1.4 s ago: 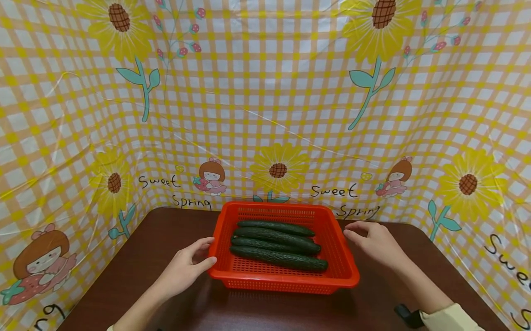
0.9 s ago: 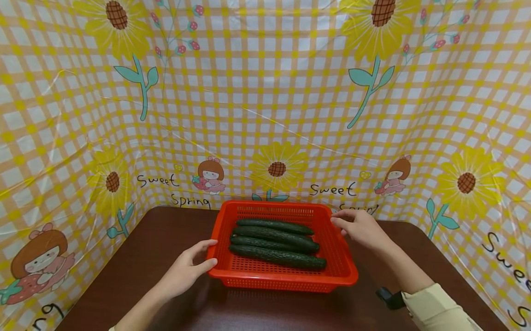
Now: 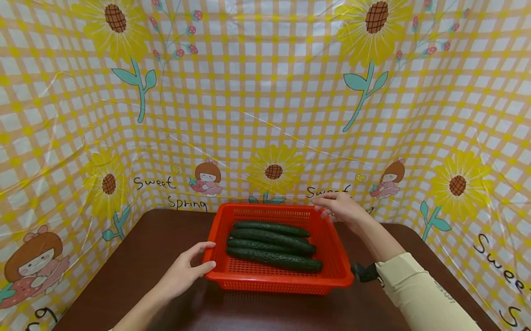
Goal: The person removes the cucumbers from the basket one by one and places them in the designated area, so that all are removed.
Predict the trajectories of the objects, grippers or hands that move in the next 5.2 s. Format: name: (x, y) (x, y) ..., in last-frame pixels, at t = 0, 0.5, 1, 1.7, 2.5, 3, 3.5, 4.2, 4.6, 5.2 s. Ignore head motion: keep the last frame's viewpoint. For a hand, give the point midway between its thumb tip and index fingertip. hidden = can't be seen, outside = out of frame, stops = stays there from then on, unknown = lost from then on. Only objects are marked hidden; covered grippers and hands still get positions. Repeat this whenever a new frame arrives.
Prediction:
right hand: (325, 198) (315, 197) (307, 204) (300, 219) (296, 233) stops

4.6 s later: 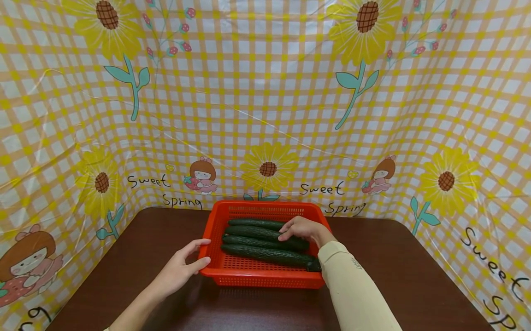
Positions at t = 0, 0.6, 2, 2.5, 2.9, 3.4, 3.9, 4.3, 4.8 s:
curved dark green cucumber: (267, 234) (267, 233) (269, 226) (274, 216) (281, 208) (291, 202) (306, 199) (325, 199) (346, 201)
right hand: (292, 235) (292, 233) (294, 225) (298, 215) (305, 209) (315, 204) (327, 202) (344, 204) (362, 206)

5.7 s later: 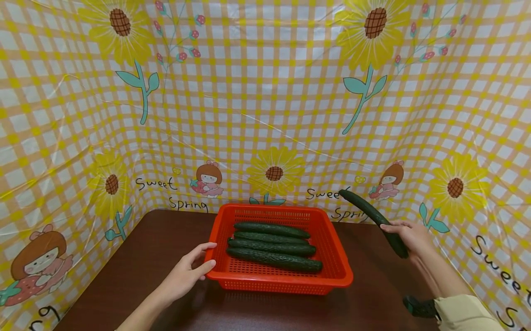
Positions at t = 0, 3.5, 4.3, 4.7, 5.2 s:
curved dark green cucumber: (379, 218) hidden (408, 253) stops

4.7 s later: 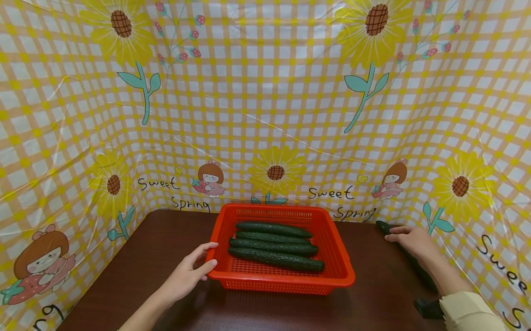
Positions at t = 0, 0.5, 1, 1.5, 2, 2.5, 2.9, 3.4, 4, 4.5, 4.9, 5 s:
right hand: (399, 231) (372, 219) (345, 209) (324, 209) (311, 211) (303, 219) (299, 224) (297, 225) (297, 226) (297, 228) (300, 234) (302, 235)

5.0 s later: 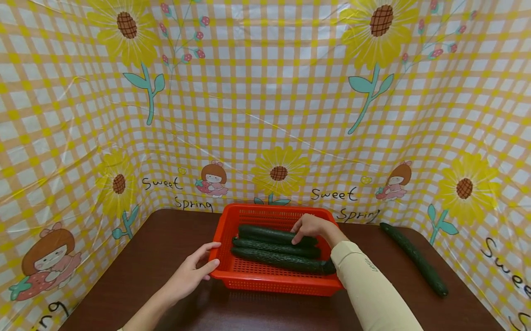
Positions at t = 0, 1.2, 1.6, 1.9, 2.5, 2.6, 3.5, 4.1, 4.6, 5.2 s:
straight dark green cucumber: (277, 234) (278, 236) (278, 237) (279, 236) (279, 228) (280, 227) (293, 210) (310, 202) (330, 202) (354, 208)
right hand: (305, 236) (306, 239) (306, 239) (307, 237) (306, 229) (306, 228) (321, 211) (336, 208) (352, 210) (373, 217)

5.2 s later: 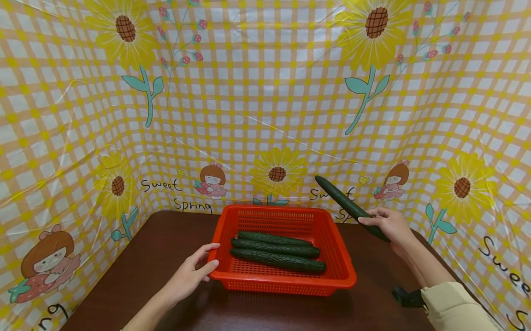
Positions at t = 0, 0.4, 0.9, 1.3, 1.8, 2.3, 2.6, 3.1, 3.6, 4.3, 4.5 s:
straight dark green cucumber: (352, 208) (365, 214) (376, 227) (385, 235) (390, 247) (394, 251) (394, 252) (397, 254) (399, 254) stops
right hand: (371, 216) (382, 223) (394, 232) (402, 240) (406, 251) (408, 257) (407, 259) (411, 263) (416, 261) (416, 260) (416, 252)

